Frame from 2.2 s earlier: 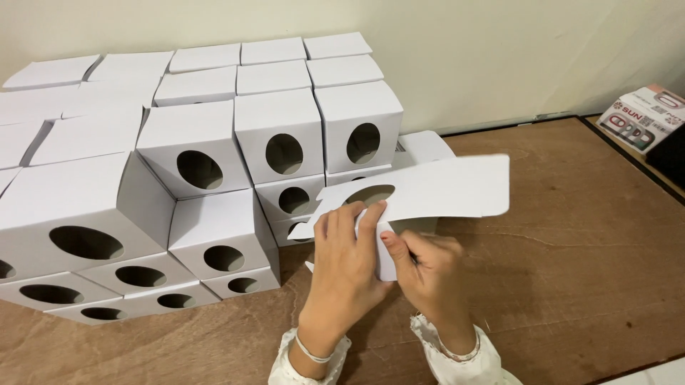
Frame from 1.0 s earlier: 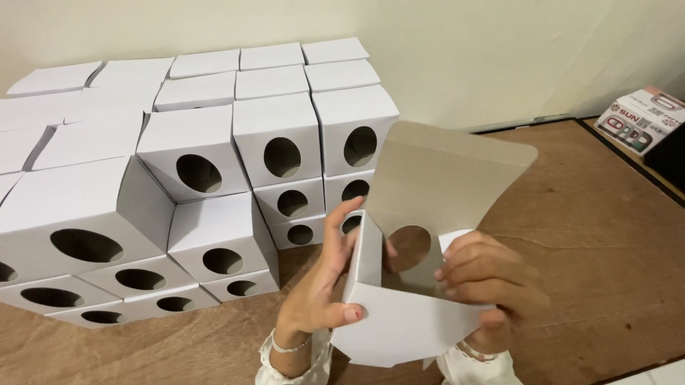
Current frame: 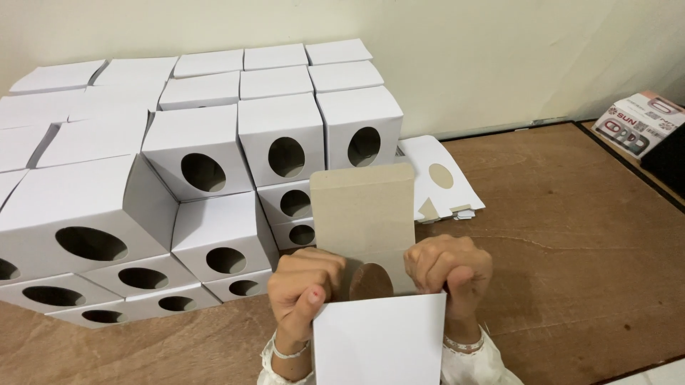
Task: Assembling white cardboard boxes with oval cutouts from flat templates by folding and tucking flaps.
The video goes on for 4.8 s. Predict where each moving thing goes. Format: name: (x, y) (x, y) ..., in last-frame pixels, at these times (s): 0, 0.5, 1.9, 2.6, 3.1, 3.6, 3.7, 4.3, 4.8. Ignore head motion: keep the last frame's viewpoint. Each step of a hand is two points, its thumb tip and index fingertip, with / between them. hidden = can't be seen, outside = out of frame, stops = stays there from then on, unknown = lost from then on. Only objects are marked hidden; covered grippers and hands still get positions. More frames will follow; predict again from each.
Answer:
white cardboard box with oval cutout: (375, 299) (376, 299) (388, 317) (386, 316) (374, 297) (378, 291) (385, 291) (383, 301) (391, 264)
left hand: (319, 286)/(315, 308) (328, 251)/(329, 282) (373, 261)/(375, 268) (333, 239)/(354, 241) (319, 238)/(374, 230) (380, 305)/(352, 283) (381, 336)/(358, 293) (365, 275)/(375, 278) (335, 257)/(353, 205)
right hand: (465, 273)/(433, 292) (472, 289)/(441, 300) (378, 264)/(379, 260) (433, 231)/(431, 247) (418, 239)/(417, 241) (530, 353)/(422, 317) (450, 332)/(401, 278) (400, 273)/(381, 280) (420, 218)/(398, 240)

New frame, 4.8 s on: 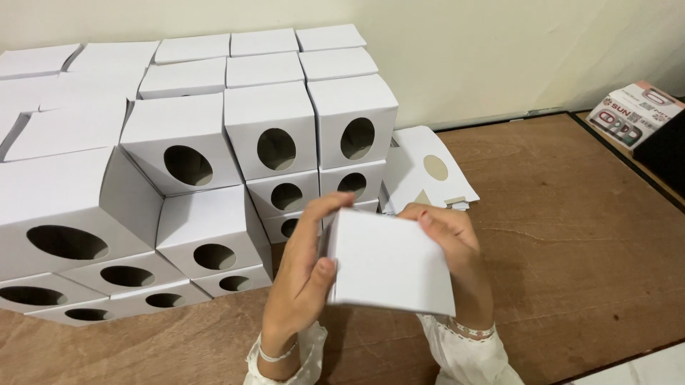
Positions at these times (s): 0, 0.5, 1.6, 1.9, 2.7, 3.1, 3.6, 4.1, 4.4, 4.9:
white cardboard box with oval cutout: (387, 262) (365, 231) (380, 246) (370, 245) (384, 200) (397, 213) (367, 226) (364, 251) (378, 191) (348, 217)
left hand: (329, 258)/(348, 201) (397, 287)/(328, 199) (400, 307)/(417, 221) (400, 317)/(403, 223) (403, 263)/(369, 210) (359, 247)/(337, 210) (321, 231)/(325, 245) (321, 239)/(328, 259) (324, 221)/(317, 215) (304, 222)/(308, 247)
right hand: (418, 213)/(395, 236) (408, 207)/(402, 183) (417, 226)/(435, 225) (400, 229)/(400, 225) (418, 228)/(450, 167) (439, 265)/(464, 195) (409, 259)/(417, 185) (405, 275)/(404, 199) (407, 248)/(455, 170) (393, 255)/(390, 200)

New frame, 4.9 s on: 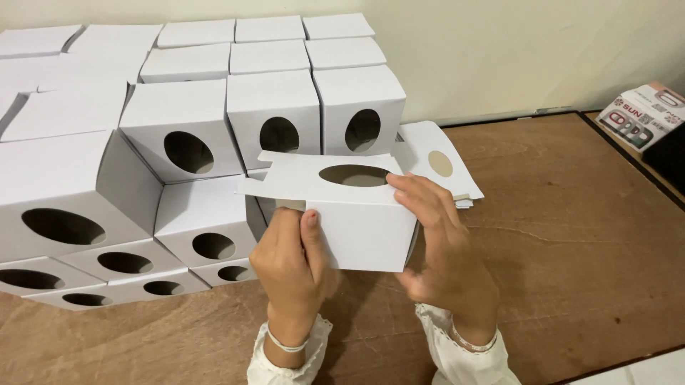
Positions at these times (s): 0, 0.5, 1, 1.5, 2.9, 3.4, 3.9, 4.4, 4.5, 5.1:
white cardboard box with oval cutout: (351, 212) (371, 236) (369, 231) (381, 191) (352, 206) (360, 226) (367, 234) (398, 182) (391, 187) (354, 212)
left hand: (305, 216)/(309, 242) (325, 269)/(326, 277) (327, 284)/(311, 299) (279, 221)/(276, 204) (282, 211)/(295, 237) (312, 236)/(310, 256) (332, 300)/(321, 306) (302, 218)/(274, 205) (307, 223)/(298, 192) (287, 229)/(292, 267)
right hand: (396, 252)/(395, 196) (433, 236)/(437, 160) (483, 229)/(466, 149) (402, 236)/(463, 149) (365, 272)/(420, 178) (383, 285)/(411, 181) (450, 309)/(445, 164) (411, 235)/(453, 168) (405, 246)/(445, 176) (374, 272)/(394, 188)

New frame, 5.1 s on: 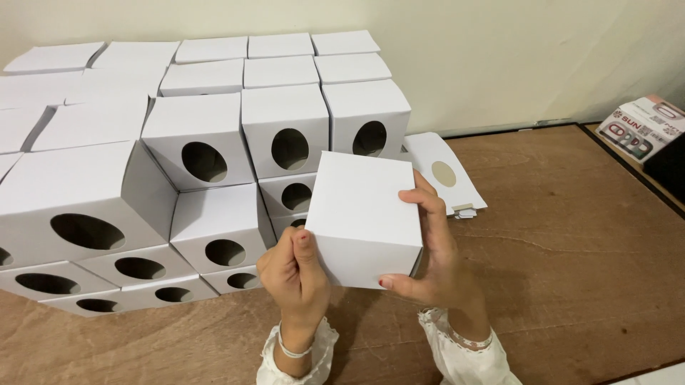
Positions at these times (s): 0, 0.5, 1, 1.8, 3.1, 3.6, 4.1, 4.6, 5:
white cardboard box with oval cutout: (364, 219) (366, 220) (417, 250) (399, 263) (378, 207) (359, 203) (360, 207) (358, 214) (382, 224)
left hand: (301, 234)/(304, 271) (300, 241)/(307, 270) (348, 337)/(361, 285) (378, 310)/(398, 281) (366, 251)/(340, 217) (366, 253)/(337, 231) (340, 244)/(318, 202) (349, 231)/(313, 193) (374, 238)/(342, 204)
right hand: (382, 277)/(402, 196) (432, 261)/(404, 187) (447, 263)/(435, 197) (475, 254)/(407, 197) (397, 270)/(381, 268) (386, 277)/(386, 276) (392, 247)/(375, 250) (390, 239)/(378, 244) (380, 264)/(397, 211)

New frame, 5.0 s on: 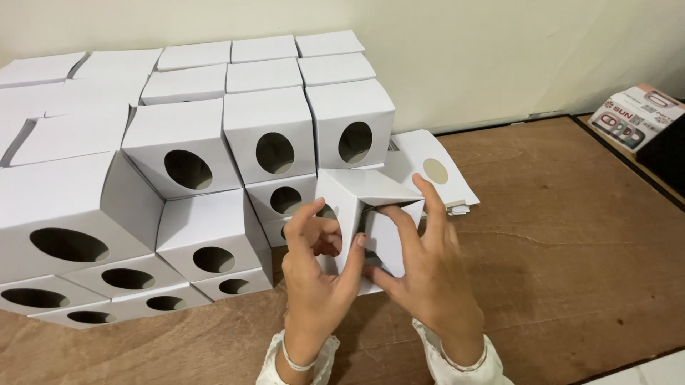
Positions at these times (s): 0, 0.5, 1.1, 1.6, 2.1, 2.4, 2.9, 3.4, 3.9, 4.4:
white cardboard box with oval cutout: (366, 225) (349, 221) (341, 222) (364, 215) (367, 211) (364, 221) (248, 195) (216, 193) (212, 192) (173, 195)
left hand: (357, 238)/(323, 205) (334, 240)/(296, 205) (324, 238)/(273, 205) (342, 250)/(282, 219) (358, 272)/(261, 194) (327, 277)/(341, 227) (159, 290)/(98, 281) (155, 250)/(141, 251) (156, 246)/(146, 253) (204, 240)/(198, 251)
right hand: (366, 264)/(381, 211) (383, 266)/(403, 215) (381, 313)/(398, 212) (381, 237)/(406, 171) (390, 256)/(410, 173) (375, 273)/(413, 179) (255, 246)/(289, 175) (219, 235)/(236, 197) (230, 239)/(241, 204) (309, 227)/(328, 193)

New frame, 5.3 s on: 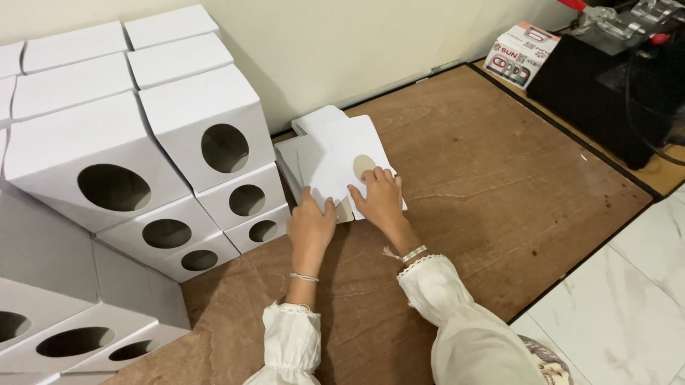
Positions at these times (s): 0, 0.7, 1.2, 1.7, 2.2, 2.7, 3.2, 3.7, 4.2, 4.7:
white cardboard box template with oval cutout: (340, 166) (375, 161) (335, 228) (275, 254) (296, 200) (303, 209) (328, 250) (308, 233) (261, 209) (311, 222)
left hand: (328, 200)/(308, 191) (341, 259)/(353, 205) outside/(238, 286) outside/(194, 220) (133, 300)/(174, 309) (129, 311)/(167, 318) outside/(218, 239) (314, 314)/(264, 223) (263, 282)/(192, 220) (300, 284)/(280, 224)
right hand: (351, 187)/(362, 181) (371, 157)/(365, 153) (291, 177)/(279, 174) outside/(258, 263) (328, 215)/(355, 188) (388, 196)/(380, 219) (379, 202)/(407, 163) (329, 266)/(328, 214) (238, 293)/(242, 285) (279, 257)/(285, 271)

